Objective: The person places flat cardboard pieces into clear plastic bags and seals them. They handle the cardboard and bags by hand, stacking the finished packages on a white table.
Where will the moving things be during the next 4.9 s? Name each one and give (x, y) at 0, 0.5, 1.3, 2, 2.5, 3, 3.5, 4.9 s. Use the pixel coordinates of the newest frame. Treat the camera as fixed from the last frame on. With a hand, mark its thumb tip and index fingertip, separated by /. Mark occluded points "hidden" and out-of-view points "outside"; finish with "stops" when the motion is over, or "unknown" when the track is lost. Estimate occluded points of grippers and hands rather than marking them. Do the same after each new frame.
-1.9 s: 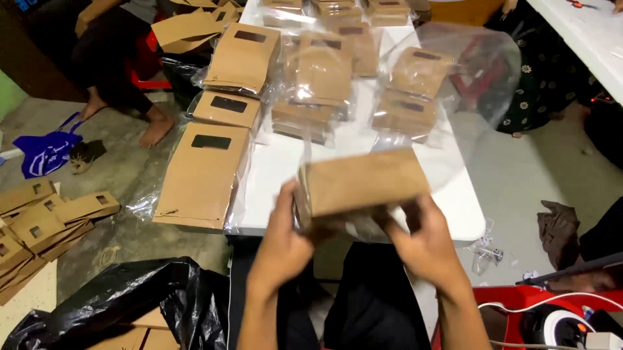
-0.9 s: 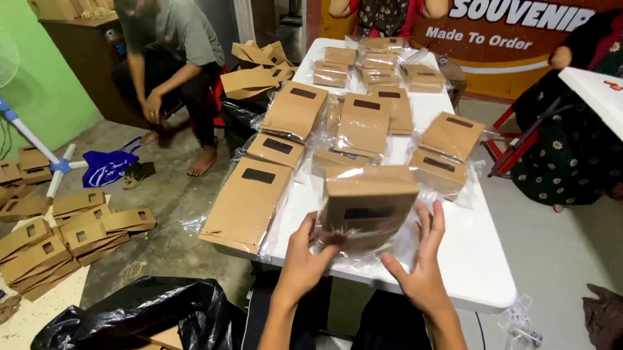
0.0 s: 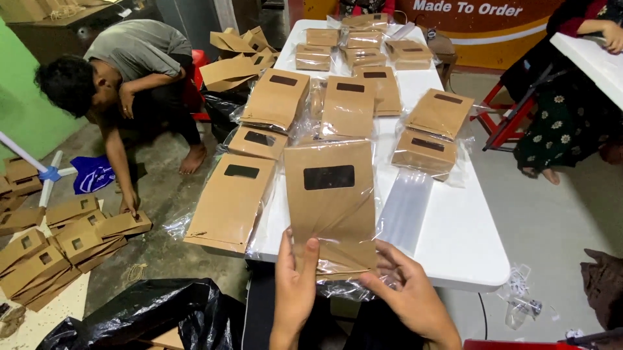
stack of brown window cardboard in a clear bag: (331, 209) (307, 203) (233, 194) (239, 191) (235, 185) (220, 209) (207, 213) (354, 321)
left hand: (314, 242)/(293, 224) (324, 280)/(290, 235) (305, 264)/(275, 258) (310, 269)/(269, 247) (298, 267)/(231, 254) (285, 260)/(259, 247) (279, 263)/(261, 263) (283, 344)/(256, 254)
right hand: (361, 277)/(368, 241) (392, 296)/(401, 234) (369, 289)/(380, 289) (367, 270)/(382, 226) (426, 286)/(415, 249) (317, 331)/(319, 277) (314, 326)/(315, 323) (396, 323)/(402, 296)

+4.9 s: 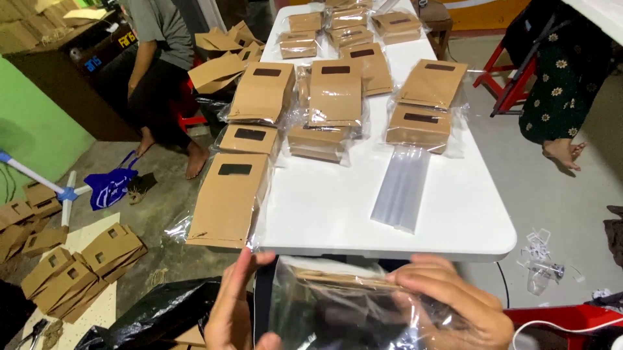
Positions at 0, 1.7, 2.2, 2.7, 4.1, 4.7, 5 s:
stack of brown window cardboard in a clear bag: (350, 306) outside outside (348, 247) (329, 238) (325, 229) (323, 240)
left hand: (279, 336)/(248, 251) outside outside (325, 313)/(324, 313) (311, 316)/(302, 323) (300, 284)/(289, 282) (294, 281)/(281, 288)

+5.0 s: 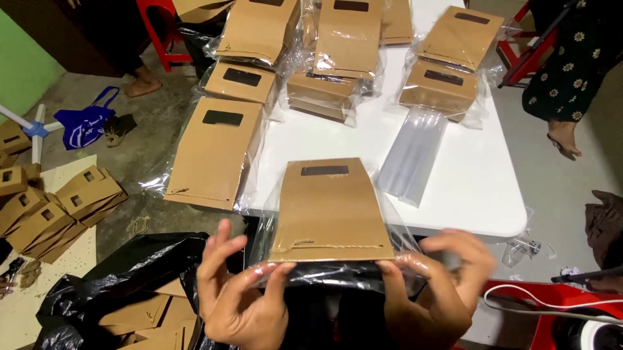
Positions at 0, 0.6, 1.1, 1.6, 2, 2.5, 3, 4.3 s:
stack of brown window cardboard in a clear bag: (329, 214) (329, 129) (325, 118) (327, 120) (328, 128) (331, 132) (328, 135) outside
left hand: (292, 257)/(276, 265) (290, 93)/(281, 100) (292, 91)/(282, 87) (297, 99)/(273, 100) (297, 106)/(242, 103) (302, 106)/(284, 84) (294, 112)/(280, 75) (317, 24)/(319, 22)
right hand: (382, 251)/(395, 263) (380, 96)/(388, 101) (375, 84)/(380, 87) (374, 92)/(393, 94) (380, 101)/(407, 105) (384, 102)/(419, 105) (382, 126)/(415, 43) (380, 37)/(373, 20)

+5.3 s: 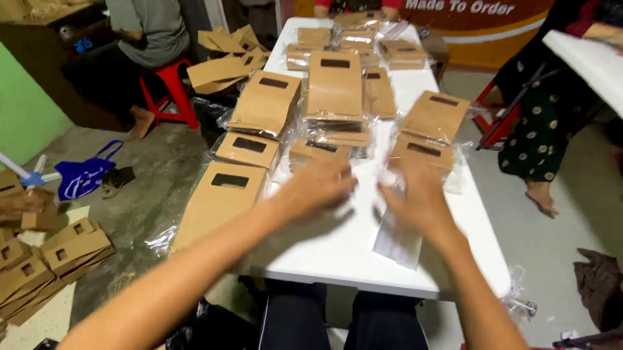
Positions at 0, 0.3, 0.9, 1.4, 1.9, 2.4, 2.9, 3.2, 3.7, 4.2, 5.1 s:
single clear plastic bag: hidden hidden hidden hidden (414, 227) (402, 227) (409, 209) (410, 195) (408, 194) (426, 171) hidden
narrow stack of clear plastic bags: (399, 228) (405, 218) (399, 220) (392, 221) (401, 230) (393, 221) (402, 211) stops
left hand: (351, 197)/(350, 185) (383, 236)/(383, 204) (387, 242)/(379, 217) (387, 238)/(385, 215) (382, 234)/(381, 220) (384, 221)/(374, 198) (399, 168)/(381, 167) (404, 189)/(397, 193) (377, 162)/(381, 154) (424, 209)/(386, 145) (375, 187)/(394, 176)
right hand: (381, 187)/(388, 159) (377, 244)/(386, 218) (397, 224)/(414, 221) (419, 217)/(408, 218) (417, 222)/(414, 224) (416, 216)/(412, 221) (422, 176)/(415, 177) (421, 160)/(403, 162) (425, 180)/(417, 173) (458, 138)/(439, 136) unknown

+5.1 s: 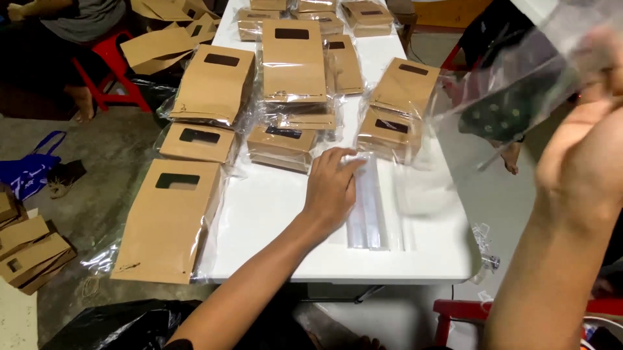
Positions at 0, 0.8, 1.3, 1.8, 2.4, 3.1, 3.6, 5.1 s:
single clear plastic bag: hidden (493, 171) (429, 167) (373, 197) (299, 198) (319, 201) (330, 194) (329, 198)
left hand: (343, 177)/(363, 163) (339, 203)/(346, 198) (295, 185)/(303, 183) (388, 227)/(360, 191) (264, 181)/(273, 167) (277, 192)/(286, 178) (263, 192)/(273, 184) (327, 230)/(287, 172)

